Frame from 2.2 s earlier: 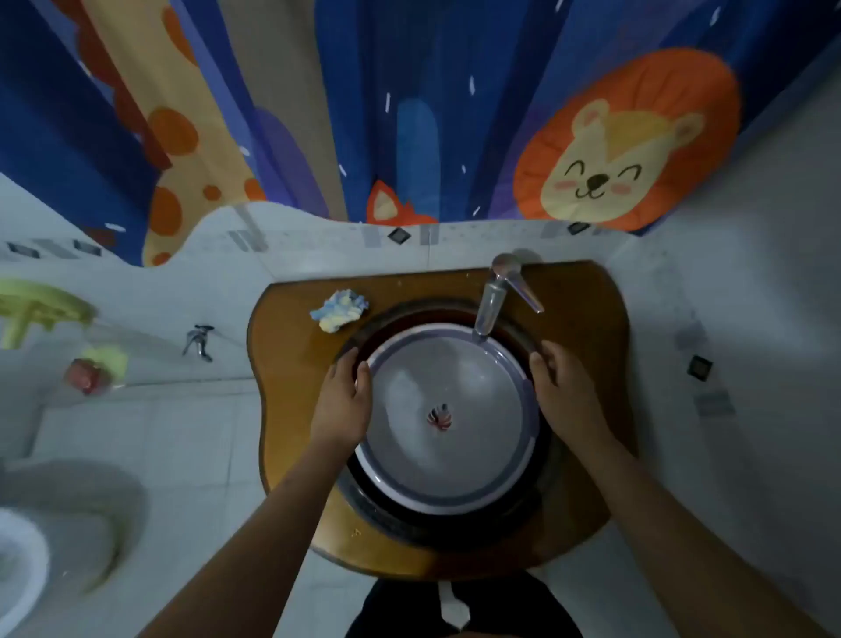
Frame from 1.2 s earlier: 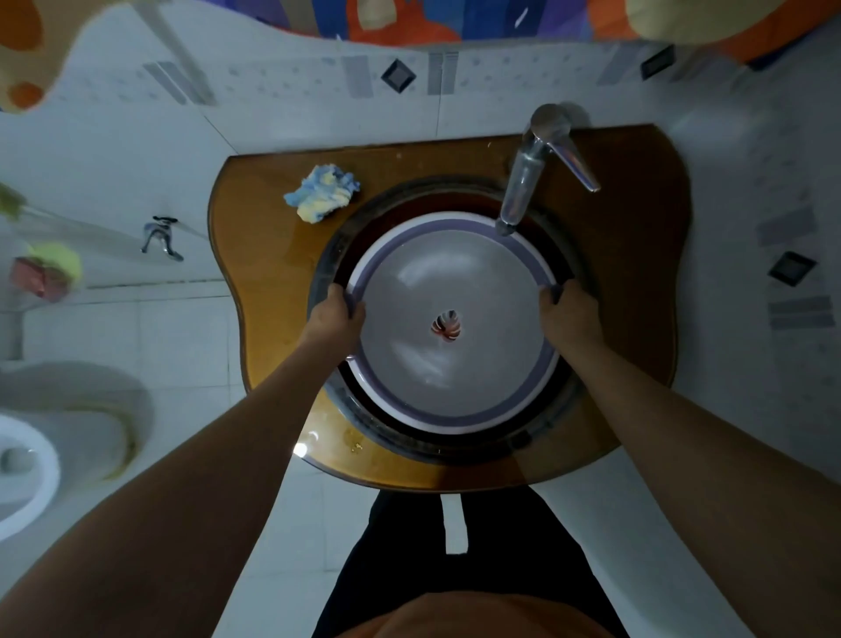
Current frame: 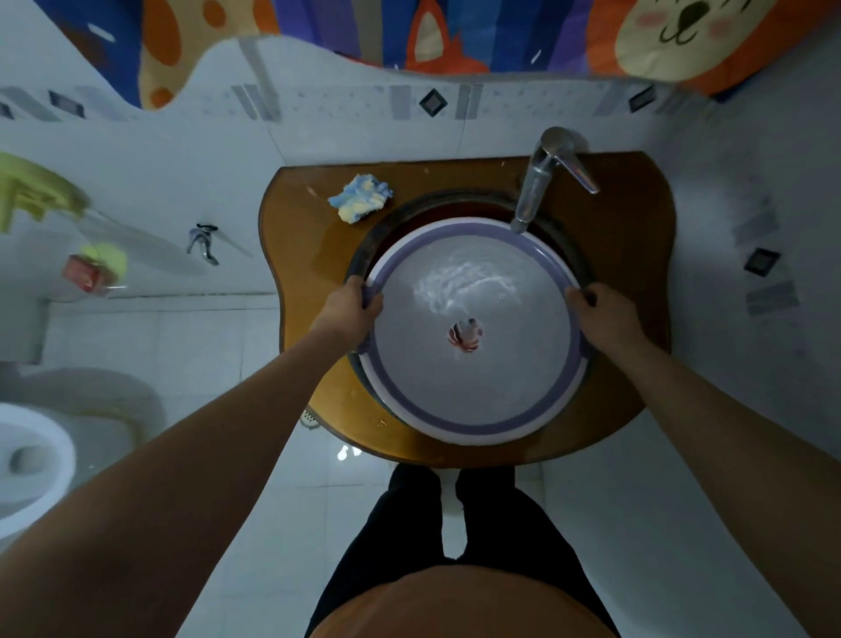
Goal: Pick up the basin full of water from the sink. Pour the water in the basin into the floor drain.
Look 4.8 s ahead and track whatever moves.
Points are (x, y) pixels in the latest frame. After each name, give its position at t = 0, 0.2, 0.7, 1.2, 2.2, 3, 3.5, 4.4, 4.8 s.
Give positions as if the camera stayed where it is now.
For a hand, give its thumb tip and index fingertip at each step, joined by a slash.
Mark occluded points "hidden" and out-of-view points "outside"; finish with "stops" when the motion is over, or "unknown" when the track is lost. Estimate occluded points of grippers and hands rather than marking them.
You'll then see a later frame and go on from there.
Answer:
white plastic basin with purple rim: (469, 334) (463, 342) (421, 363) (288, 380) (162, 462) (264, 404) (260, 389) (269, 392) (271, 389)
left hand: (379, 294)/(369, 300) (372, 299)/(364, 307) (310, 329)/(302, 341) (160, 403)/(155, 425) (79, 509)/(83, 520) (223, 428)/(224, 432) (219, 412)/(219, 415) (231, 414)/(231, 419) (233, 413)/(233, 417)
right hand: (571, 287)/(572, 304) (566, 290)/(572, 314) (520, 281)/(538, 310) (351, 250)/(386, 263) (192, 370)/(216, 378) (269, 353)/(285, 350) (261, 342)/(275, 340) (273, 345)/(288, 344) (275, 343)/(290, 342)

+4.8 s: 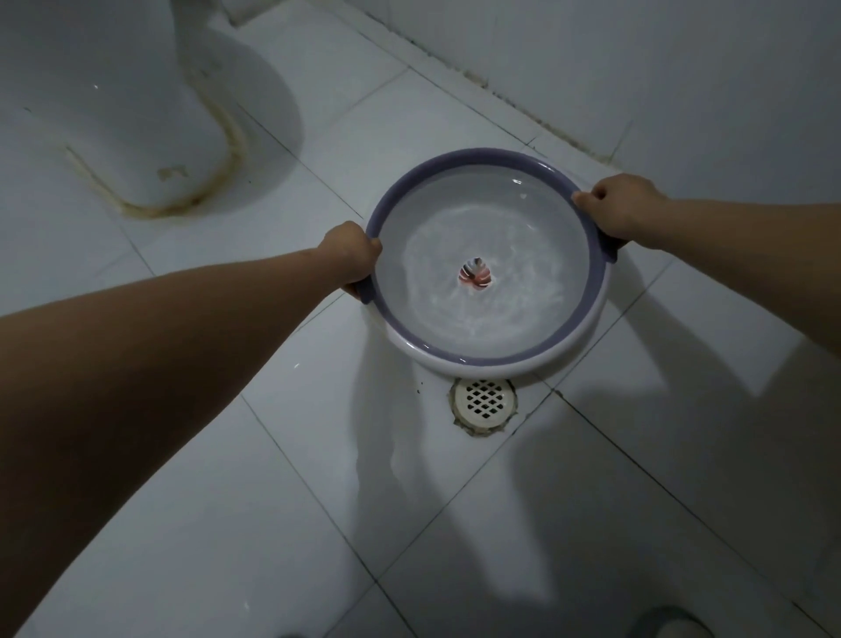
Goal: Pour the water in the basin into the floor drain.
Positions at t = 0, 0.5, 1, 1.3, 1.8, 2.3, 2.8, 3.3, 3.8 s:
white plastic basin with purple rim: (482, 266) (481, 267) (485, 270) (492, 269) (502, 268) (508, 264) (506, 262) (509, 256) (516, 249)
left hand: (374, 244)/(362, 258) (372, 246)/(362, 260) (376, 249)/(366, 265) (381, 252)/(372, 266) (388, 248)/(379, 262) (392, 245)/(381, 261) (386, 243)/(376, 258) (385, 239)/(376, 253) (386, 232)/(378, 246)
right hand: (574, 192)/(594, 220) (573, 195)/(592, 222) (577, 195)/(598, 218) (584, 192)/(607, 215) (600, 187)/(625, 212) (610, 184)/(633, 213) (611, 181)/(632, 210) (617, 175)/(640, 202) (626, 162)/(648, 192)

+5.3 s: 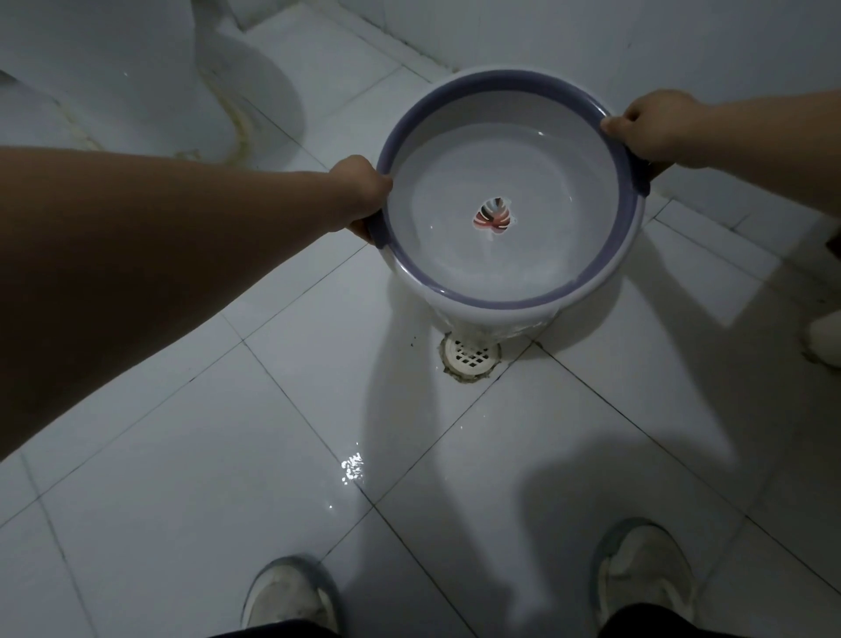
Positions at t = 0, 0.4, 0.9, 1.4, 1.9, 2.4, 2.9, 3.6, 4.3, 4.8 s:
white plastic basin with purple rim: (501, 203) (500, 206) (500, 206) (497, 207) (497, 208) (495, 211) (493, 213) (491, 216) (486, 216) (484, 219)
right hand: (600, 122)/(619, 153) (601, 123)/(621, 154) (601, 122)/(622, 153) (598, 125)/(620, 156) (597, 128)/(620, 151) (593, 132)/(615, 158) (590, 135)/(612, 163) (589, 142)/(609, 171) (587, 143)/(607, 174) (583, 147)/(604, 177)

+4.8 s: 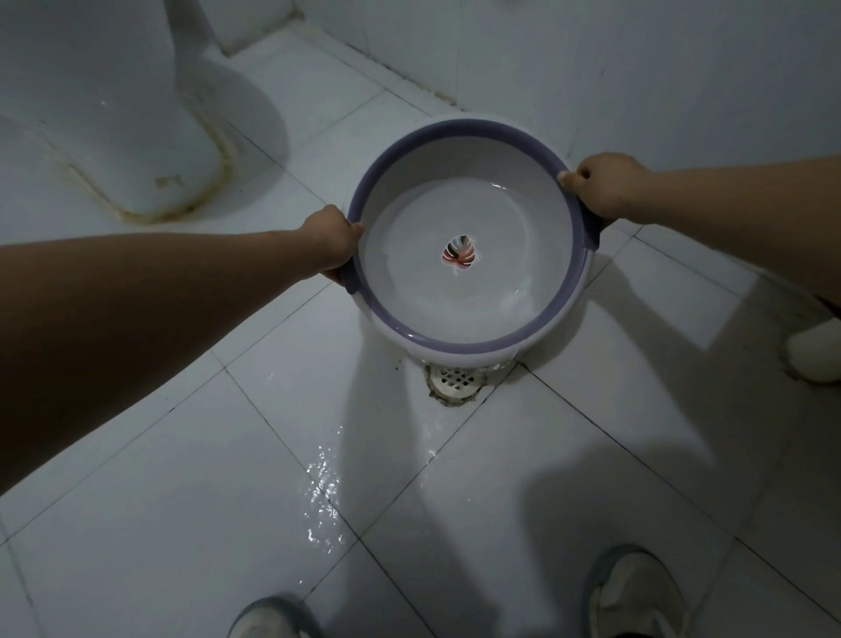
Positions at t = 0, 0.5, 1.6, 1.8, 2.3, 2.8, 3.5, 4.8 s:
left hand: (359, 223)/(348, 241) (357, 220)/(347, 239) (357, 215)/(342, 232) (357, 215)/(342, 232) (357, 213)/(343, 226) stops

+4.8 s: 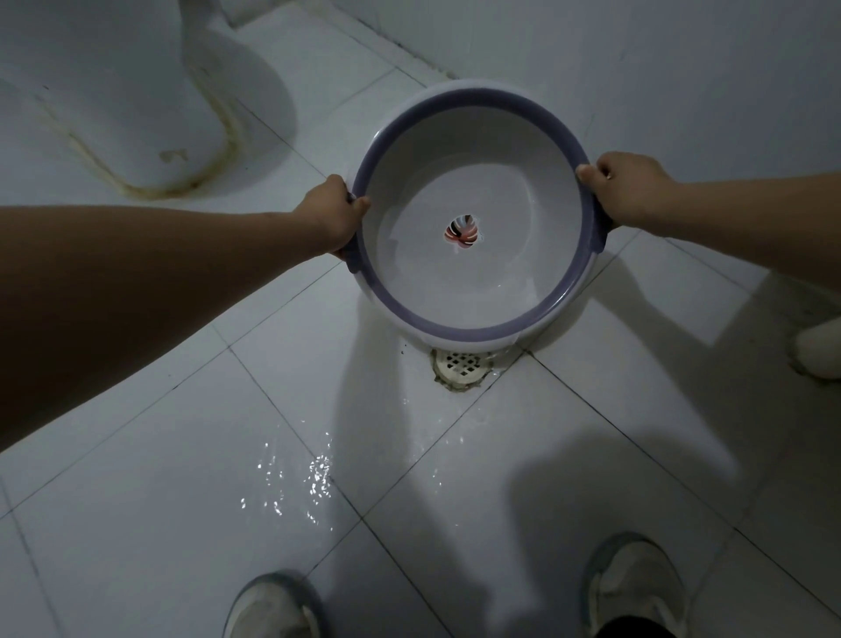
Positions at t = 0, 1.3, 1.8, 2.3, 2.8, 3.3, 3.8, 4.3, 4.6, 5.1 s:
left hand: (366, 195)/(352, 202) (366, 199)/(353, 205) (368, 200)/(353, 206) (369, 203)/(355, 207) (371, 206)/(358, 210) (369, 209)/(357, 213) (367, 210)/(355, 215) (365, 217)/(353, 221) (365, 221)/(355, 224) (373, 258)/(364, 257)
right hand: (581, 165)/(598, 192) (573, 178)/(583, 206) (571, 181)/(578, 207) (573, 183)/(580, 209) (574, 184)/(583, 206) (570, 188)/(580, 208) (569, 190)/(579, 209) (569, 197)/(577, 214) (572, 204)/(577, 216) (568, 212)/(571, 214)

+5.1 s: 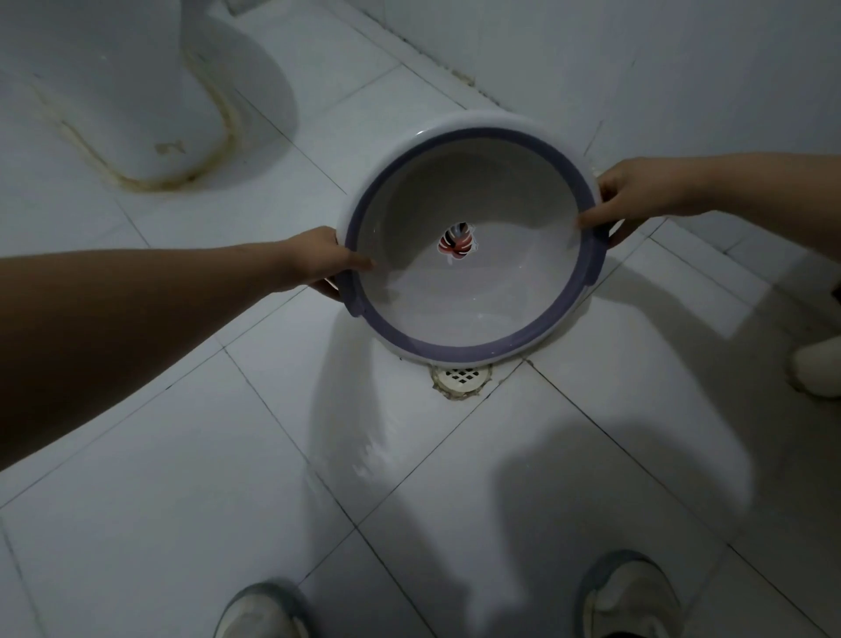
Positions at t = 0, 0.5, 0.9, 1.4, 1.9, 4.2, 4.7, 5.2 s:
white plastic basin with purple rim: (465, 239) (463, 241) (465, 242) (464, 247) (459, 242) (487, 266) (485, 272) (481, 259)
left hand: (374, 264)/(365, 261) (368, 277)/(364, 273) (366, 280)/(365, 273) (361, 278)/(361, 274) (356, 275)/(354, 263) (358, 302)/(376, 275) (354, 316)/(371, 285) (361, 280)/(350, 287)
right hand: (575, 223)/(578, 225) (566, 248)/(575, 241) (574, 258)/(580, 258) (575, 262)/(578, 265) (571, 259)/(570, 256) unknown

